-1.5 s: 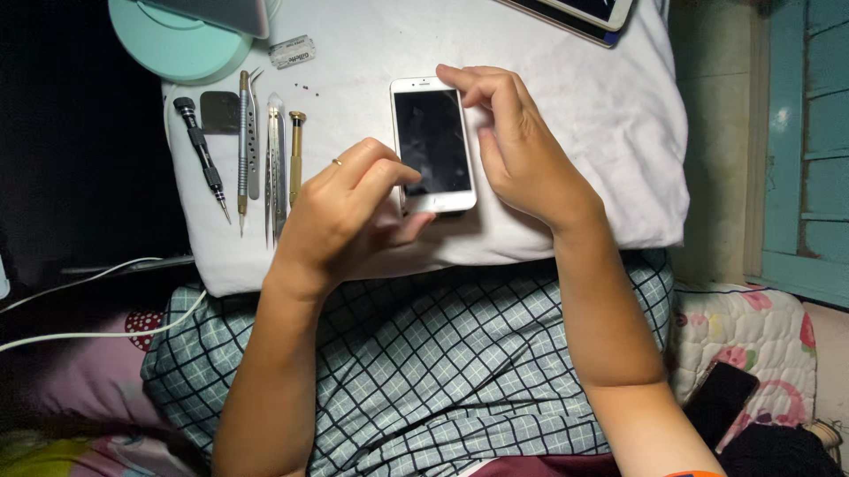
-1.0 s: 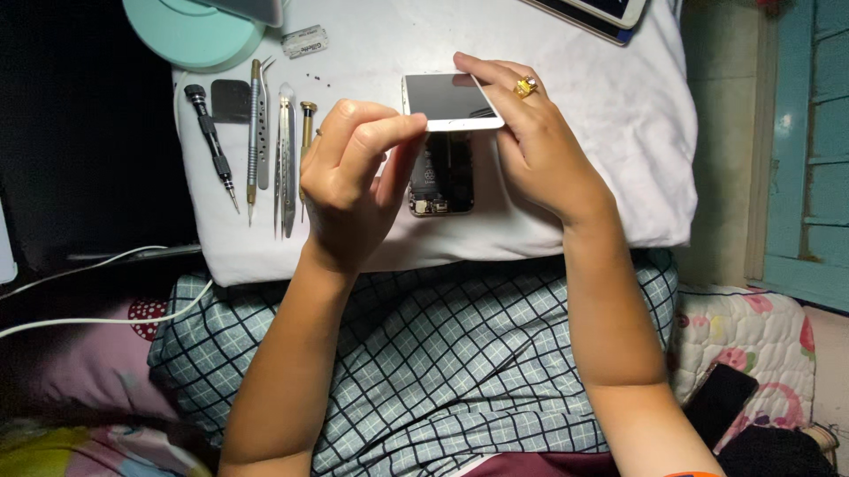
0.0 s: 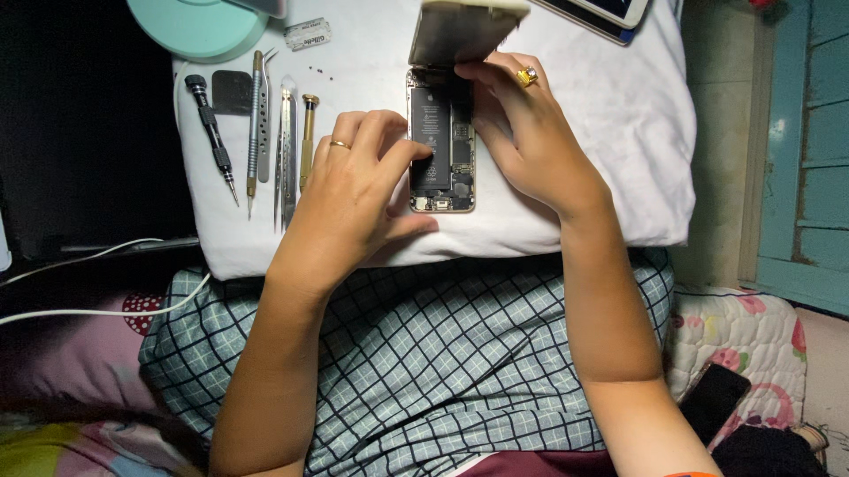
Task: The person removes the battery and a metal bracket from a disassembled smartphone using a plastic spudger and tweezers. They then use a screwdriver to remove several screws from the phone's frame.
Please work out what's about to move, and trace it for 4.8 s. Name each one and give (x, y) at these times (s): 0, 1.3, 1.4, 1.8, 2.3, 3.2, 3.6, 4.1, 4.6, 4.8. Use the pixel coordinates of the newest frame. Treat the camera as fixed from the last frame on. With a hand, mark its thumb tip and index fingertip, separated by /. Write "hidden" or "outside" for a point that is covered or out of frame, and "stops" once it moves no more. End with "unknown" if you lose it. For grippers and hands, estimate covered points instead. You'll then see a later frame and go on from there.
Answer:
flat metal spudger: (288, 150) (288, 150) (288, 150) (288, 150) (290, 112) (328, 134) (361, 192) (428, 238) (423, 234) (420, 230)
left hand: (432, 233)/(421, 152) (240, 117)/(233, 127) (251, 121)/(249, 123) (279, 129)/(267, 143) (304, 149)/(277, 143) (355, 149)/(346, 99) (382, 167)/(376, 162) (428, 213)/(432, 220) (439, 207)/(432, 207) (434, 207)/(435, 203)

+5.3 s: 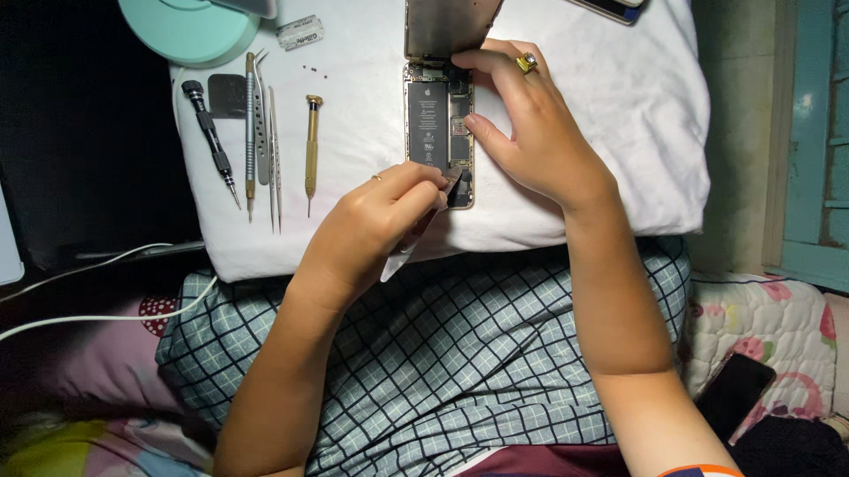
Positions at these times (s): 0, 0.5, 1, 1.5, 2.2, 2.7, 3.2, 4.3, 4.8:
flat metal spudger: (421, 225) (424, 234) (419, 229) (426, 242) (427, 246) (324, 145) (331, 138) (392, 169) (377, 167)
left hand: (418, 207)/(429, 204) (423, 195)/(433, 208) (422, 198)/(431, 201) (425, 201)/(433, 213) (427, 194)/(438, 209) (381, 157)/(367, 142) (383, 146)/(356, 135) (402, 155)/(396, 164) (399, 152)/(387, 158)

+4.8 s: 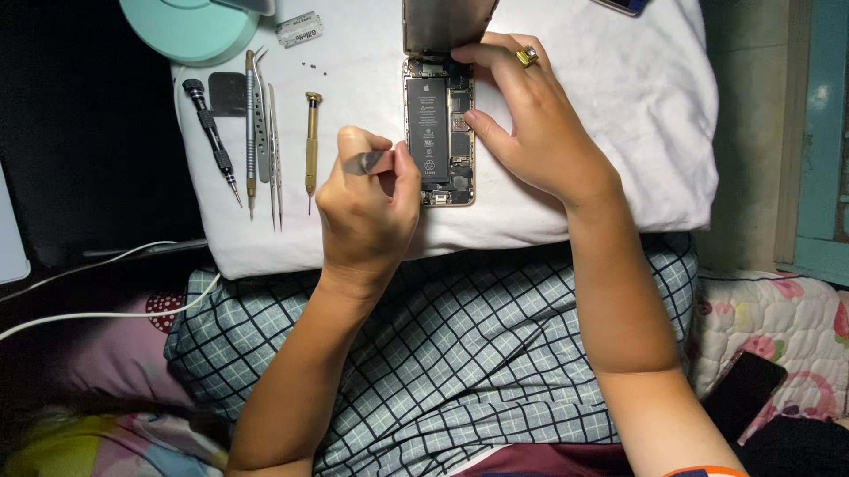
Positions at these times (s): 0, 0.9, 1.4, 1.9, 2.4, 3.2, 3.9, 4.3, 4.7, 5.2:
white phone screen assembly: (447, 23) (449, 20) (450, 19) (451, 18) (449, 14) (451, 13) (453, 0) (456, 25) outside outside
black phone battery: (427, 129) (427, 129) (436, 131) (438, 131) (374, 119) (372, 127) (372, 123) (372, 123) (375, 106) (375, 106)
flat metal spudger: (374, 163) (335, 136) (347, 133) (355, 134) (280, 126) (328, 141) (362, 152) (363, 151) (392, 152) (436, 154)
left hand: (397, 148)/(384, 154) (384, 132)/(365, 143) (406, 132)/(395, 132) (426, 131)/(392, 131) (355, 117)/(325, 119) (315, 147)/(347, 105) (387, 180)/(377, 128) (384, 178)/(379, 126) (349, 163)/(358, 118) (438, 142)/(449, 136)
right hand: (467, 113)/(458, 57) (466, 115)/(458, 56) (466, 114)/(458, 56) (466, 116)/(458, 54) (467, 113)/(456, 54) (468, 112)/(458, 55) (471, 71)/(459, 58) (461, 39)/(498, 55) (473, 39)/(484, 42) (465, 37)/(479, 37)

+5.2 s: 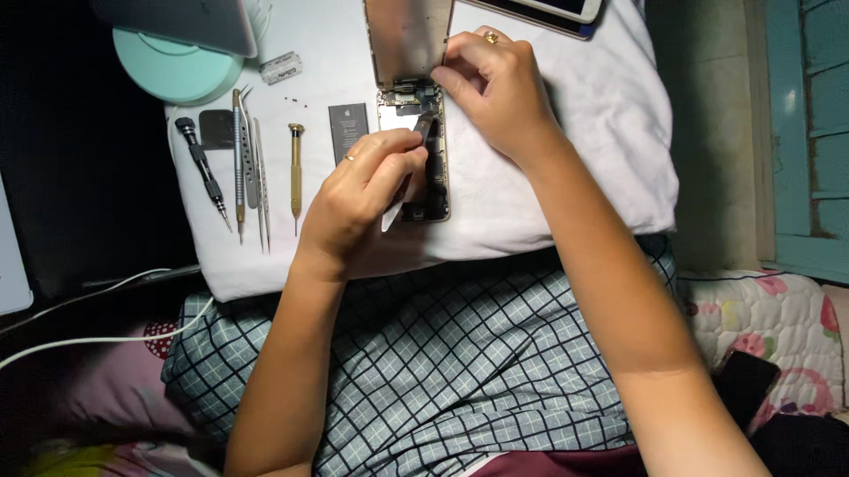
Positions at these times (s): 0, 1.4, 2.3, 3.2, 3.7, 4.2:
left hand: (408, 165)/(418, 159) (400, 175)/(404, 179) (405, 168)/(402, 171) (414, 162)/(410, 163) (406, 167)/(411, 169) (411, 161)/(406, 165)

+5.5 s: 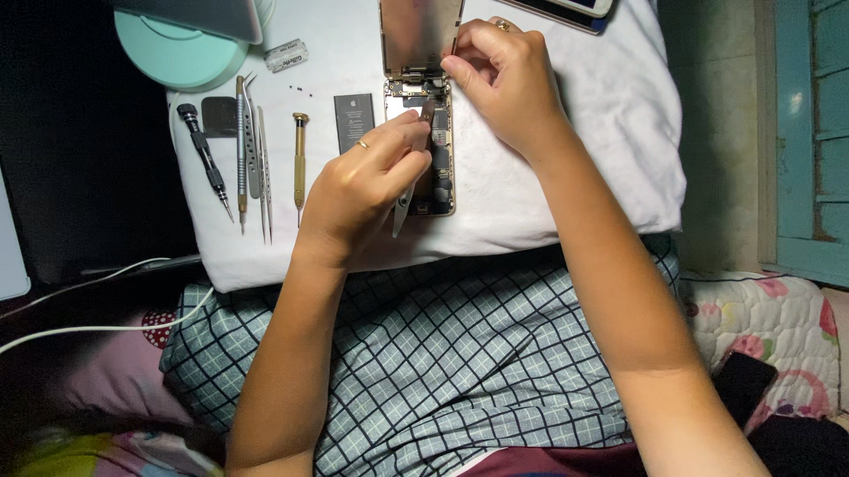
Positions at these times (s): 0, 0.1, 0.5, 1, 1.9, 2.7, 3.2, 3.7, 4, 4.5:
white phone screen assembly: (421, 32) (420, 33) (420, 32) (421, 34) (421, 34) (439, 20) outside outside outside outside
flat metal spudger: (413, 172) (409, 168) (406, 163) (406, 166) (408, 172) (258, 148) (227, 137) stops
left hand: (403, 155)/(413, 167) (405, 153)/(411, 156) (405, 146)/(401, 152) (394, 153)/(407, 151) (409, 135)/(407, 161) (271, 173)/(259, 170) (231, 164)/(242, 132) (253, 162)/(268, 135) (274, 153)/(285, 136) (370, 173)/(356, 159)
right hand: (443, 61)/(449, 59) (443, 60)/(448, 58) (444, 59)/(449, 59) (443, 59)/(451, 60) (445, 58)/(451, 58) (460, 40)/(467, 51) (490, 20)/(498, 32) outside outside/(596, 10) outside

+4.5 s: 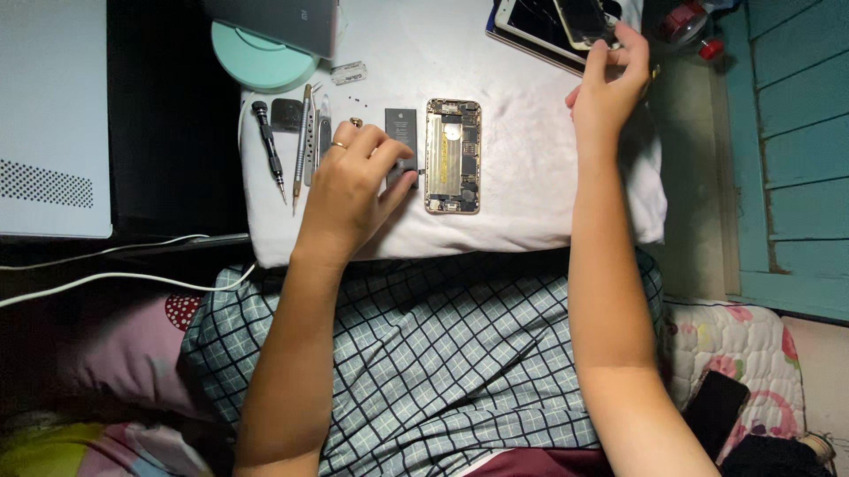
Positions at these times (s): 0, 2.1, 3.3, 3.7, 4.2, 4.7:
white phone screen assembly: (586, 16) (572, 51) stops
left hand: (411, 173)/(404, 158) (360, 133)/(369, 130) (436, 188)/(428, 175) (436, 185)/(427, 175) (432, 176)/(428, 172) (428, 177)/(429, 176)

